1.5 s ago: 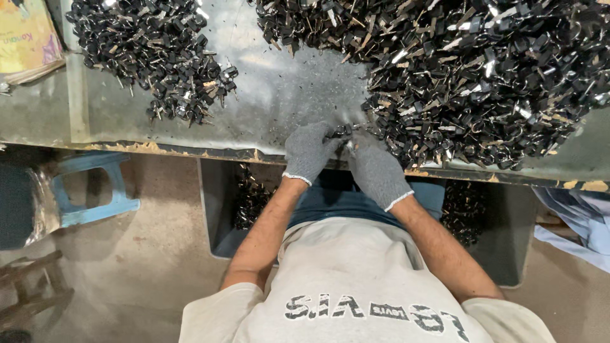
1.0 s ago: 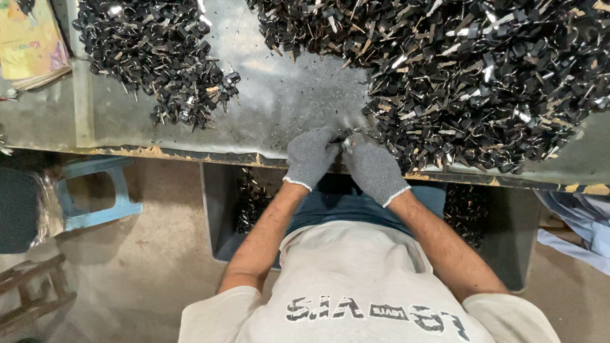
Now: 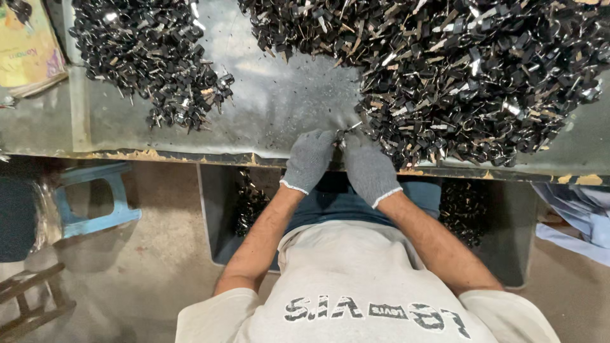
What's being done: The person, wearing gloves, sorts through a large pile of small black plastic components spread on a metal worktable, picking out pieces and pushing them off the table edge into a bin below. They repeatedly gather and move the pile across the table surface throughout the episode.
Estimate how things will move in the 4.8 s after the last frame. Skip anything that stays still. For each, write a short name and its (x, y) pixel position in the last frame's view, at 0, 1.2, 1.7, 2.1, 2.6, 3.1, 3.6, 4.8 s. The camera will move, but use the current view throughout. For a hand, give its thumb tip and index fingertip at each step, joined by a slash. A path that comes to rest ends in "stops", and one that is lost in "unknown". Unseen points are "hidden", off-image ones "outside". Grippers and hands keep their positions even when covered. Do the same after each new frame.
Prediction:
black-headed keys on a ring: (343, 134) (339, 139) (236, 96) stops
left hand: (330, 146)/(332, 139) (333, 155)/(331, 152) (346, 111)/(340, 104) (341, 137)/(346, 127) (333, 144)/(331, 126) (331, 143)/(334, 132) (327, 146)/(334, 132) (336, 146)/(327, 122)
right hand: (353, 151)/(354, 141) (340, 161)/(342, 155) (352, 160)/(359, 150) (359, 149)/(367, 141) (351, 147)/(359, 126) (351, 148)/(353, 141) (345, 155)/(351, 145) (356, 162)/(353, 140)

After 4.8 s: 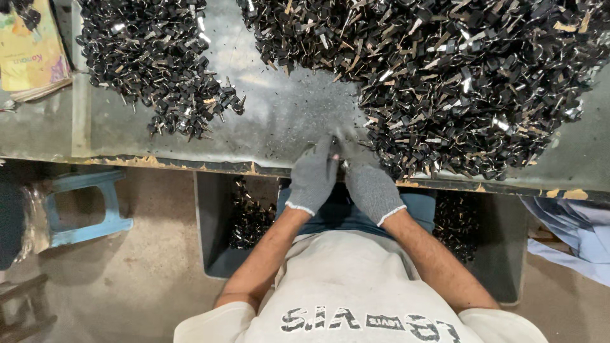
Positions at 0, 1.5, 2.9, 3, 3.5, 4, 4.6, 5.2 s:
black-headed keys on a ring: hidden (339, 144) (341, 155) (341, 153) (340, 147) (285, 122) hidden hidden
left hand: (334, 156)/(325, 133) (332, 155)/(334, 140) (330, 160)/(328, 155) (330, 159)/(327, 156) (330, 162)/(332, 155) (299, 143)/(299, 131) (340, 155)/(338, 146) (332, 158)/(329, 153)
right hand: (353, 173)/(350, 152) (350, 164)/(351, 151) (354, 169)/(359, 161) (352, 173)/(351, 163) (349, 165)/(354, 160) (346, 173)/(349, 160) (356, 173)/(361, 166) (346, 167)/(349, 161)

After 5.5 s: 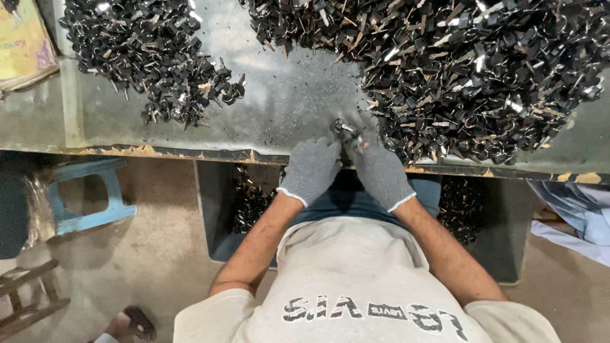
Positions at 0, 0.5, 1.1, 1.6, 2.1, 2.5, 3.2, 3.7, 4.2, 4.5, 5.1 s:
black-headed keys on a ring: hidden hidden (347, 130) (343, 122) (343, 122) (343, 128) (337, 126) (343, 136) (343, 133) (236, 90) (236, 90)
left hand: (335, 166)/(334, 149) (337, 133)/(342, 120) (339, 135)/(342, 117) (333, 138)/(335, 129) (331, 140)/(334, 132) (331, 142)/(332, 127) (327, 143)/(330, 134) (330, 147)/(335, 137) (334, 146)/(335, 133) (347, 115)/(355, 98) (333, 136)/(330, 122)
right hand: (355, 154)/(365, 144) (346, 170)/(350, 142) (354, 151)/(358, 143) (351, 144)/(356, 135) (352, 145)/(359, 135) (352, 148)/(352, 124) (347, 142)/(350, 116) (347, 149)/(356, 127) (354, 153)/(359, 141) (349, 157)/(356, 140) (350, 151)/(357, 133)

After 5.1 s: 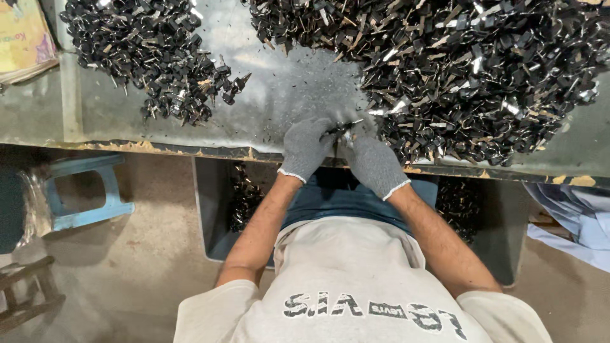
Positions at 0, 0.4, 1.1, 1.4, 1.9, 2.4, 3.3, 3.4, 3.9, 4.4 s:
left hand: (331, 135)/(329, 121) (332, 135)/(334, 129) (330, 139)/(332, 133) (332, 144)/(335, 130) (328, 142)/(337, 131) (327, 142)/(327, 135) (328, 146)/(330, 132) (327, 144)/(330, 131) (332, 144)/(334, 137) (341, 136)/(351, 130)
right hand: (348, 150)/(355, 132) (349, 142)/(354, 132) (351, 141)/(352, 122) (347, 133)/(343, 111) (348, 145)/(349, 120) (357, 158)/(359, 137) (349, 152)/(351, 143) (350, 151)/(353, 135) (357, 157)/(360, 137) (333, 172)/(344, 166)

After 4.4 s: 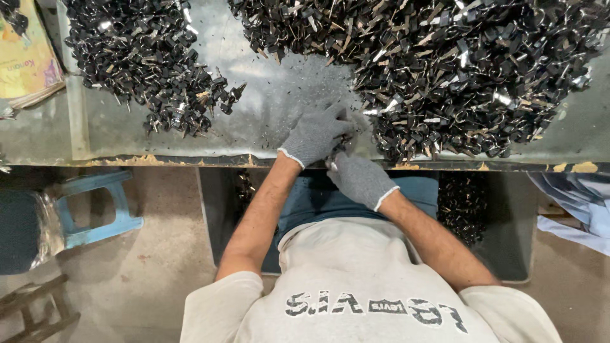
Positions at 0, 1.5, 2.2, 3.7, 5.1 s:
black-headed keys on a ring: (342, 140) (287, 112) stops
black-headed keys on a ring: hidden (344, 129) (345, 129) (341, 120) (340, 142)
left hand: (339, 138)/(349, 131) (330, 141)/(332, 119) (330, 142)/(333, 132) (330, 140)/(331, 131) (336, 150)/(335, 143)
right hand: (333, 173)/(344, 166) (347, 153)/(353, 134) (355, 152)/(355, 142) (350, 145)/(352, 131) (342, 154)/(346, 147)

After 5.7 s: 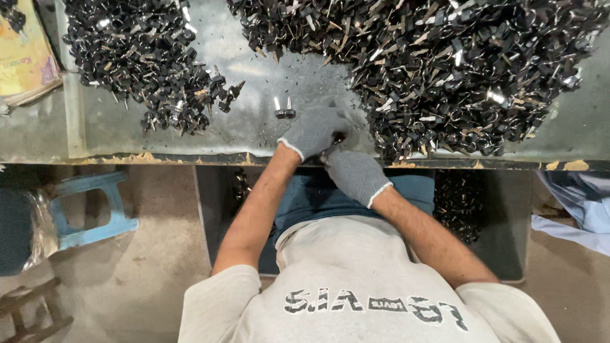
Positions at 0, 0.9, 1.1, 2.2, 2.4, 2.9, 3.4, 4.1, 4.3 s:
black-headed keys on a ring: (284, 111) (284, 111) (284, 111) (284, 111) (284, 111) (284, 111) (230, 85) hidden hidden
left hand: (333, 135)/(345, 133) (327, 142)/(330, 129) (326, 143)/(328, 129) (330, 144)/(328, 140) (332, 145)/(332, 137) (335, 149)/(332, 145) (269, 99)/(264, 91) (355, 130)/(365, 115) (333, 135)/(339, 119)
right hand: (332, 164)/(333, 160) (346, 145)/(352, 130) (349, 145)/(348, 121) (354, 157)/(355, 141) (352, 143)/(353, 133) (351, 151)/(355, 142) (334, 157)/(341, 145) (347, 160)/(348, 146) (347, 153)/(354, 130)

